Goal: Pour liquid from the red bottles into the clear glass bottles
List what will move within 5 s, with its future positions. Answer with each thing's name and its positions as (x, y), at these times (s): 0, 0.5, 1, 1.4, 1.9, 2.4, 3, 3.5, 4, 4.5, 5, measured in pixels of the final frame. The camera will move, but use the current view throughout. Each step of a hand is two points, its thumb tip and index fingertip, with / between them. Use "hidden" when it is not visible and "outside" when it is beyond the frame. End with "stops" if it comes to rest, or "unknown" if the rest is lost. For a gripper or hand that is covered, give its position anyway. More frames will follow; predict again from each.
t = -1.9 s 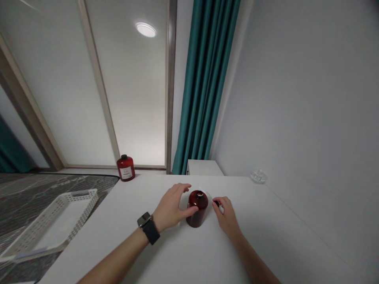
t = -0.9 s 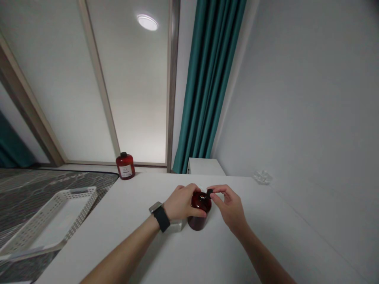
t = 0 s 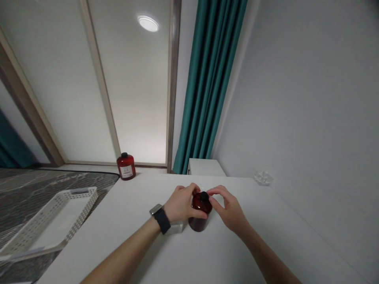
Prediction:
red bottle with white label: (200, 212) (199, 213) (199, 213) (199, 214) (199, 214) (199, 215) (200, 216) (206, 209) (199, 214) (197, 215) (196, 222)
black bottle cap: (204, 196) (203, 197) (203, 197) (203, 197) (203, 198) (204, 198) (200, 200) (197, 201) (185, 211) (184, 210) (182, 220)
left hand: (207, 220)/(201, 195) (202, 213)/(199, 197) (202, 212)/(198, 197) (202, 212)/(198, 197) (201, 211)/(198, 197) (203, 200)/(202, 196) (206, 205)/(204, 198) (199, 204)/(195, 198) (189, 218)/(181, 213) (186, 214)/(177, 218) (188, 228)/(176, 227)
right hand: (210, 198)/(206, 195) (209, 199)/(206, 199) (210, 197)/(205, 191) (209, 198)/(205, 186) (208, 206)/(208, 186) (198, 218)/(208, 191) (198, 219)/(210, 192) (201, 216)/(209, 195) (198, 221)/(197, 203) (194, 223)/(194, 205) (195, 228)/(194, 211)

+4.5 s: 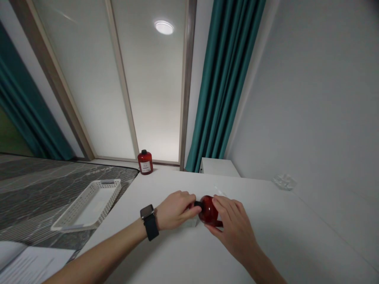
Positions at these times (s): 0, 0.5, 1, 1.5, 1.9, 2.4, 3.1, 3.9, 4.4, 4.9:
red bottle with white label: (211, 211) (210, 218) (217, 221) (209, 214) (204, 221) (200, 217) (167, 193) (159, 167) stops
black bottle cap: (198, 205) (197, 215) (218, 194) (215, 186) (209, 188) (201, 182) (166, 165) (159, 155) stops
left hand: (201, 209)/(192, 212) (202, 223)/(191, 221) (203, 215)/(203, 205) (198, 213)/(203, 196) (206, 221)/(205, 198) (200, 213)/(199, 194) (168, 187)/(171, 178) (153, 189)/(158, 179) stops
right hand: (209, 219)/(209, 201) (210, 224)/(209, 207) (214, 218)/(226, 200) (223, 210)/(225, 197) (213, 208)/(215, 194) (207, 196)/(210, 188) (173, 177)/(176, 170) (160, 167)/(161, 155) (157, 169)/(161, 154) (159, 177)/(160, 164)

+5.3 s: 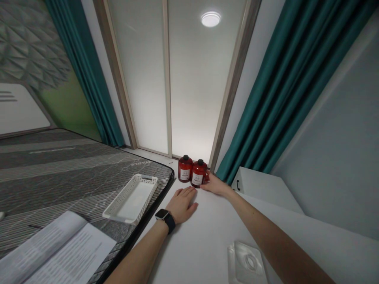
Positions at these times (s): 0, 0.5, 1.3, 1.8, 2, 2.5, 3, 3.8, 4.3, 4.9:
clear pump top with tube: hidden hidden hidden hidden (298, 247) (302, 248) (308, 250) (306, 272) (278, 270) (270, 270)
left hand: (196, 204)/(198, 191) (195, 204)/(198, 194) (219, 217)/(221, 215) (253, 265)/(255, 232) (244, 283)/(248, 237) (238, 281)/(244, 245) outside/(246, 250) outside/(247, 248) stops
right hand: (199, 187)/(199, 172) (201, 188)/(202, 171) (233, 211)/(227, 201) (300, 241)/(290, 232) (318, 246)/(310, 239) (295, 244)/(301, 245) (304, 246)/(298, 238) (301, 268)/(288, 258) (275, 271)/(264, 265) (268, 274)/(255, 265)

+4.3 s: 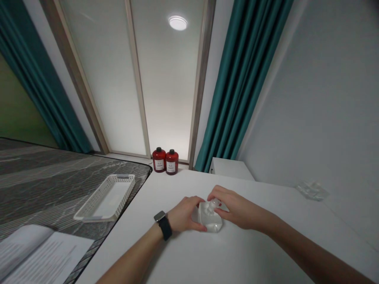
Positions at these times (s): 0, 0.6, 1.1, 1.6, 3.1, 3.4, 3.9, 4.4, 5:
right hand: (216, 208)/(210, 207) (214, 213)/(207, 210) (213, 217)/(203, 198) (213, 222)/(214, 195) (215, 219)/(219, 197) (214, 220)/(217, 198) (215, 218)/(219, 196) (216, 216)/(220, 195) (215, 213)/(217, 195)

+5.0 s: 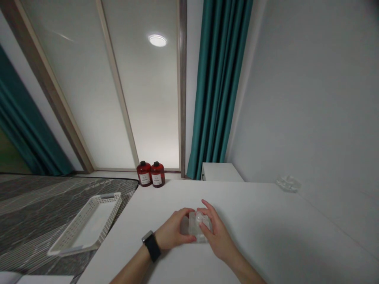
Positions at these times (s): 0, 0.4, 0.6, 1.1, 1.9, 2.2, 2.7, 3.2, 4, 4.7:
left hand: (193, 241)/(195, 213) (194, 241)/(196, 213) (195, 241)/(197, 213) (195, 239)/(196, 212) (195, 240)/(195, 213) (195, 240)/(195, 215) (196, 227)/(198, 211) (199, 220)/(207, 225) (202, 228)/(205, 214) (192, 239)/(194, 213)
right hand: (200, 222)/(202, 202) (201, 221)/(201, 205) (201, 222)/(201, 205) (200, 220)/(202, 209) (198, 222)/(195, 217) (198, 224)/(196, 219) (202, 240)/(202, 210) (200, 240)/(201, 208) stops

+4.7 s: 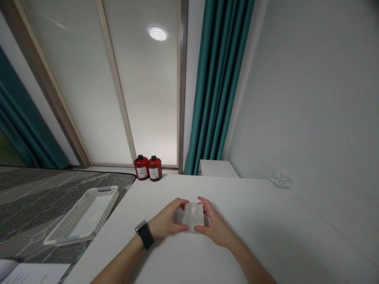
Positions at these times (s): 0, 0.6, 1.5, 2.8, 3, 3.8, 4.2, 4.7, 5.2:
square clear glass bottle: (193, 216) (206, 207) (239, 191) (269, 177) stops
clear pump top with tube: (194, 210) (206, 201) (240, 186) (270, 173) stops
left hand: (187, 229)/(189, 205) (202, 218)/(202, 197) (237, 199)/(234, 186) (269, 181)/(263, 173) (269, 180)/(264, 172) (266, 186)/(261, 175) (266, 186)/(263, 176) (266, 185)/(263, 176) (268, 185)/(263, 171)
right hand: (195, 230)/(198, 199) (208, 217)/(209, 189) (243, 197)/(243, 183) (292, 192)/(293, 190) (293, 192)/(293, 190) (286, 192)/(289, 188) (289, 193)/(293, 189) stops

